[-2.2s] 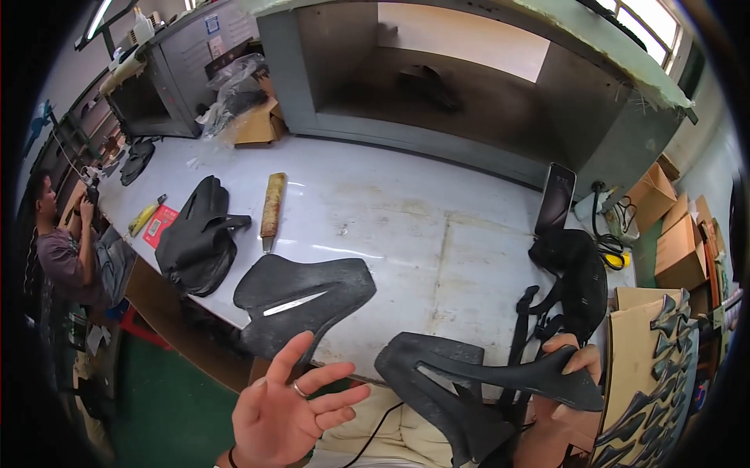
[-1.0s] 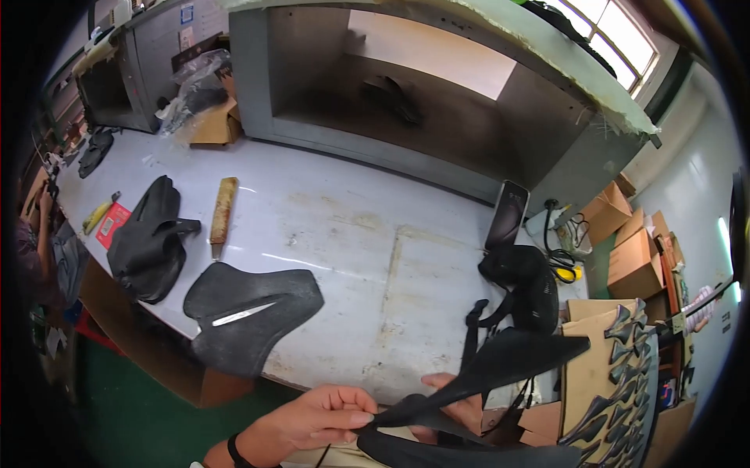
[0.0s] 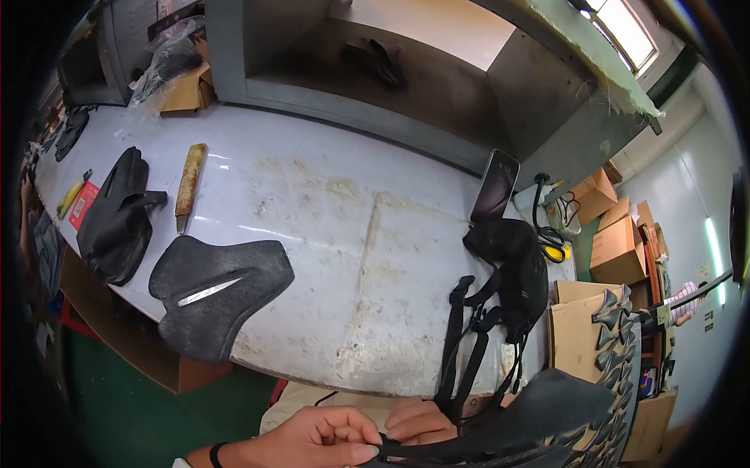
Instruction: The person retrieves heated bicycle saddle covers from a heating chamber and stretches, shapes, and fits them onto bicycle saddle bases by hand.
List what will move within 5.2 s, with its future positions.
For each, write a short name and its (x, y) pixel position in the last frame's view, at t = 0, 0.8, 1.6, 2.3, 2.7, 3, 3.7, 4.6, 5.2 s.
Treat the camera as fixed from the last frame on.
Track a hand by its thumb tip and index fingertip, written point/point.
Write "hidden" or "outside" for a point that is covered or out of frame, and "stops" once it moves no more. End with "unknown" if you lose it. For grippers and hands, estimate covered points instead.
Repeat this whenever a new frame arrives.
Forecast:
black slotted saddle cover: (516, 431) (479, 419) (485, 412) (482, 394) (423, 402) (429, 404) (408, 419) (378, 442) outside
left hand: (376, 442)/(377, 438) (378, 453)/(366, 452) (373, 444)/(393, 427) (394, 460)/(409, 434) (378, 411)/(347, 337) (381, 407)/(360, 349) (365, 430)/(369, 373) (373, 461)/(414, 396) outside/(402, 446)
right hand: (410, 448)/(403, 427) (408, 452)/(384, 453) (395, 437)/(395, 416) (421, 425)/(424, 409) (392, 421)/(392, 409) (404, 423)/(400, 416) (427, 426)/(426, 417) (386, 464)/(396, 454) outside/(421, 463)

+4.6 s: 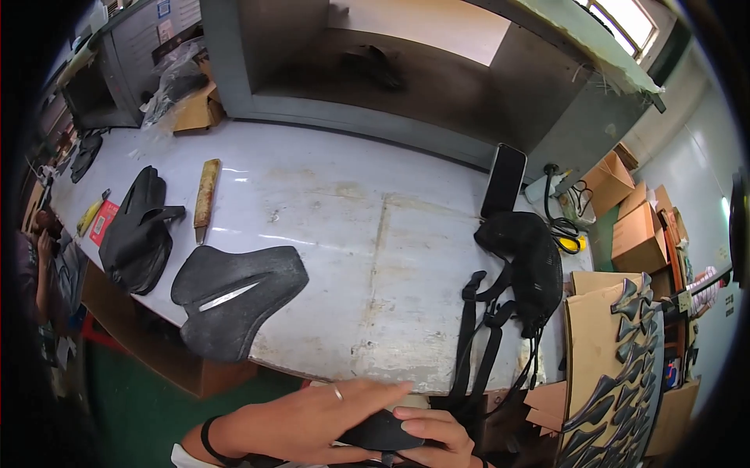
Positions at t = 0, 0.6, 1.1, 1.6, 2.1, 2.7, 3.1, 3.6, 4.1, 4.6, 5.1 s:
black slotted saddle cover: (381, 433) (395, 459) (399, 417) (390, 381) (377, 396) (403, 426) (410, 427) (422, 435) (429, 416) (423, 417) (434, 410)
left hand: (376, 452)/(413, 387) outside/(401, 437) (382, 424)/(375, 358) (398, 447)/(340, 366) (263, 441)/(305, 413) (367, 445)/(386, 382) (373, 446)/(397, 411) (383, 453)/(409, 425) (375, 443)/(401, 403) (378, 448)/(400, 418) (376, 449)/(399, 405)
right hand: (390, 456)/(399, 446) outside/(422, 455) (400, 417)/(451, 360) (402, 434)/(401, 429) (452, 383)/(429, 380) (391, 417)/(374, 414) (402, 408)/(406, 405) (399, 425)/(409, 413) (380, 440)/(385, 411) (397, 416)/(391, 408) (398, 439)/(399, 400)

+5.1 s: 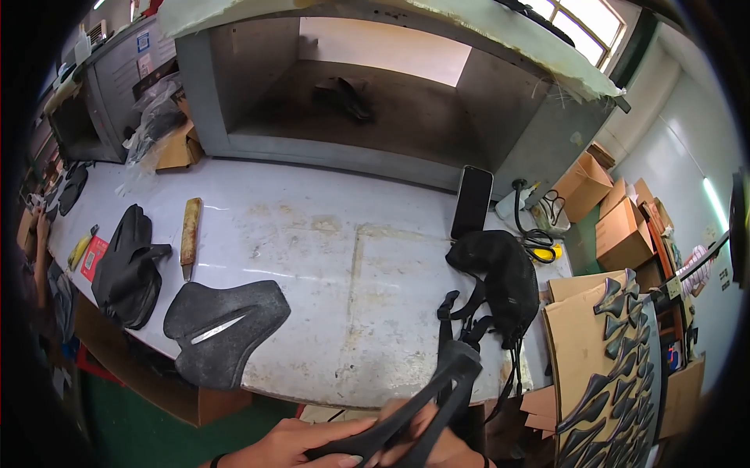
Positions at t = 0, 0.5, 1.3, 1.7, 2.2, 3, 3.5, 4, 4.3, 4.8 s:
black slotted saddle cover: (410, 421) (405, 422) (402, 412) (395, 411) (394, 409) (341, 365) (317, 354) stops
left hand: (359, 458)/(376, 417) (358, 446)/(369, 413) (363, 440)/(359, 391) (361, 430)/(358, 388) (368, 441)/(355, 394) (327, 409)/(288, 368) (294, 392)/(263, 346) (303, 396)/(266, 350) (302, 401)/(264, 355) (301, 390)/(268, 351)
right hand: (381, 449)/(379, 415) (385, 437)/(357, 430) (367, 449)/(358, 400) (362, 449)/(357, 395) (375, 427)/(382, 362) (374, 434)/outside (545, 433)/(472, 432) (574, 427)/outside (576, 440)/outside outside/(345, 405)

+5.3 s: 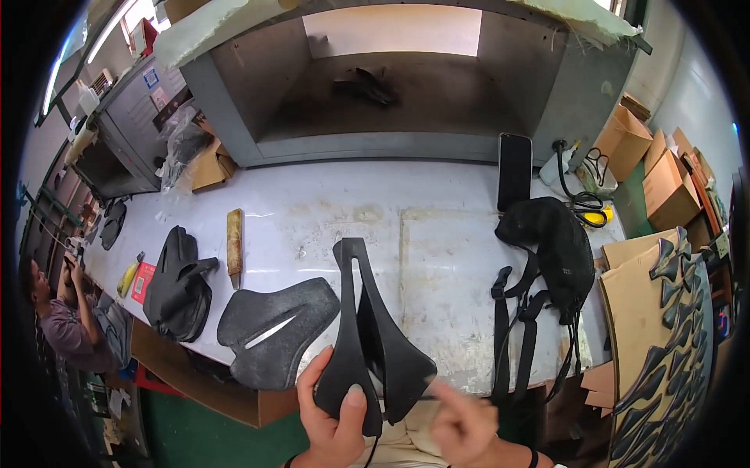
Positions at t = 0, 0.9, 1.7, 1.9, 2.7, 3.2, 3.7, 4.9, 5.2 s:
black slotted saddle cover: (369, 351) (362, 405) (353, 421) (348, 421) (381, 414) (396, 419) (327, 414) (364, 431) (359, 437)
left hand: (354, 389)/(325, 350) (399, 420)/(368, 386) (386, 388)/(396, 383) (383, 387)/(395, 382) (373, 371)/(392, 362) (379, 363)/(404, 352) (358, 364)/(391, 349) (392, 423)/(398, 405) (384, 423)/(380, 413)
right hand: (427, 427)/(442, 379) (426, 405)/(406, 406) (414, 415)/(414, 419) (404, 413)/(406, 414) (428, 429)/(454, 428) (403, 440)/(409, 442) (454, 401)/(423, 411) (417, 393)/(419, 405) (393, 398)/(393, 416)

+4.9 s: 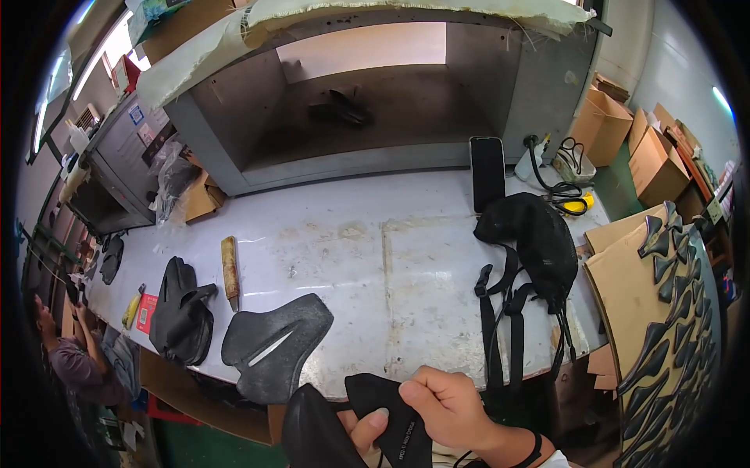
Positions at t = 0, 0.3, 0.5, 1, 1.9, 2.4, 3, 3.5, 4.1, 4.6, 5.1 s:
black slotted saddle cover: (357, 427) (356, 434) (355, 431) (363, 420) (339, 411) (319, 381) (404, 440) (390, 434) (393, 426) (387, 143) (431, 102)
left hand: (380, 416)/(388, 401) (377, 420)/(376, 412) (370, 420)/(363, 416) (362, 401)/(371, 397) (381, 418)/(380, 398) (363, 411)/(369, 382) (381, 405)/(392, 421) (382, 398)/(389, 395) (388, 404)/(392, 402) (301, 378)/(295, 370) (351, 359)/(341, 344)
right hand: (403, 388)/(407, 400) (383, 395)/(386, 413) (393, 385)/(387, 400) (424, 435)/(423, 447) (408, 416)/(425, 410) (425, 409)/(441, 369) (398, 403)/(406, 371) (400, 403)/(407, 401) (396, 389)/(396, 396) (388, 164)/(382, 152) (354, 128)/(365, 111)

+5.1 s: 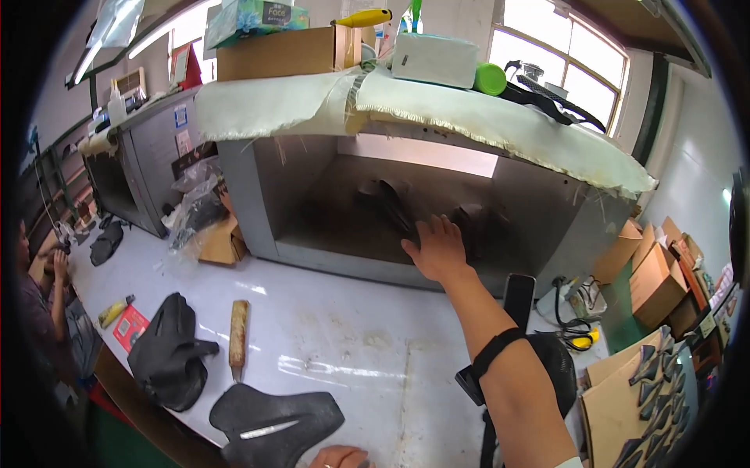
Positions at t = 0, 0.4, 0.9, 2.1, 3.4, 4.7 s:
black slotted saddle cover: (387, 206) (376, 250) outside outside outside outside
left hand: (370, 467)/(366, 456) outside/(360, 460) outside outside outside outside
right hand: (409, 242)/(424, 226) (378, 311)/(381, 300) outside outside outside outside

